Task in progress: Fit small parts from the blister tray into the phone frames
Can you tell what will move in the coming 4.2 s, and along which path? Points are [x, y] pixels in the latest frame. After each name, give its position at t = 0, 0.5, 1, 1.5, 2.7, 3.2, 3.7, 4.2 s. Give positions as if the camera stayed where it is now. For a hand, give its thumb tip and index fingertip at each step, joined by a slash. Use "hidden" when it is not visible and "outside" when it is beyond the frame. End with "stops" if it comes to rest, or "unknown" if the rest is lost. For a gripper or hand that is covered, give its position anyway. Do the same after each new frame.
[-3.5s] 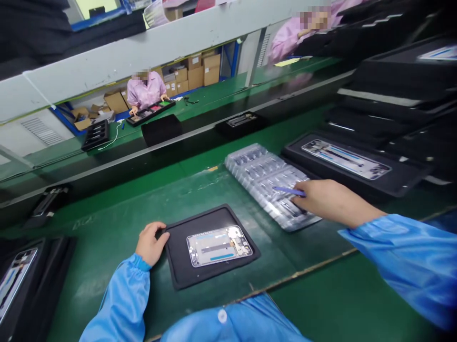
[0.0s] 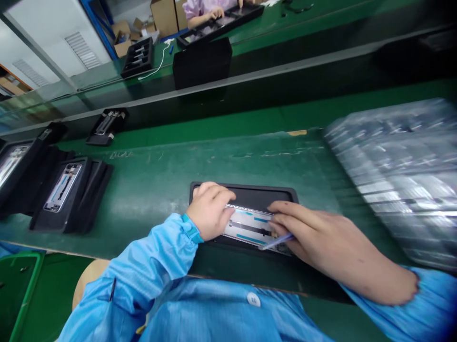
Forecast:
purple pry tool: [278, 241] [268, 230] [254, 226] [268, 230] [255, 226] [277, 230] [264, 232] [322, 204]
right hand: [277, 224]/[267, 220] [268, 217]/[260, 215] [269, 216]/[259, 214] [272, 216]/[260, 212] [270, 211]/[267, 217] [270, 219]/[260, 213] [272, 222]/[258, 214] [295, 209]/[281, 206]

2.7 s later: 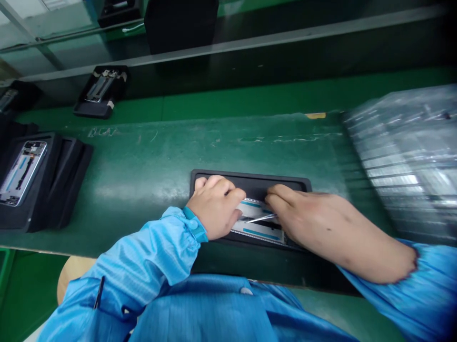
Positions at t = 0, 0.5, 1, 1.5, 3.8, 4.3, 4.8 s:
purple pry tool: [261, 219] [286, 224] [271, 225] [356, 201] hidden hidden outside
black tray with beige tape: [102, 91] [102, 91] [102, 91] [102, 91] [180, 109] [260, 215] [259, 216]
silver phone frame: [101, 86] [101, 86] [101, 86] [101, 86] [176, 96] [278, 202] [286, 207]
left hand: [236, 209]/[239, 199] [236, 208]/[239, 199] [237, 208]/[239, 200] [236, 207]/[238, 199] [159, 146]/[162, 143] [198, 233]/[205, 231] [207, 233]/[216, 238]
right hand: [281, 203]/[275, 209] [280, 212]/[267, 204] [281, 215]/[264, 205] [319, 205]/[299, 199] unknown

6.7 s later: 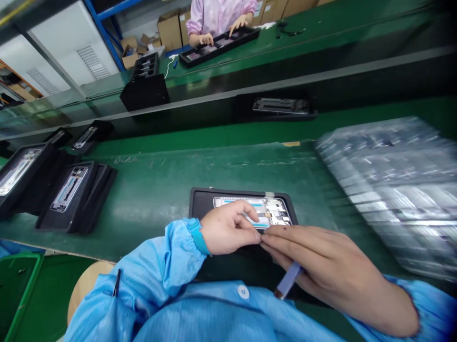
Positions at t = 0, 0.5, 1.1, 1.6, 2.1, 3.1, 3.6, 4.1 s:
purple pry tool: [288, 280] [273, 221] [262, 233] [260, 238] [327, 216] [297, 216] [292, 217] [293, 218]
small dark phone part: [261, 237] hidden hidden hidden [259, 214] stops
left hand: [272, 247]/[258, 223] [244, 229]/[240, 206] [247, 243]/[245, 213] [244, 241]/[245, 214] [242, 239]/[241, 212] [242, 240]/[243, 215] stops
right hand: [274, 245]/[259, 238] [266, 207]/[260, 206] [263, 215]/[255, 215] [268, 228]/[251, 217] [291, 208]/[275, 205] [265, 211]/[262, 214] stops

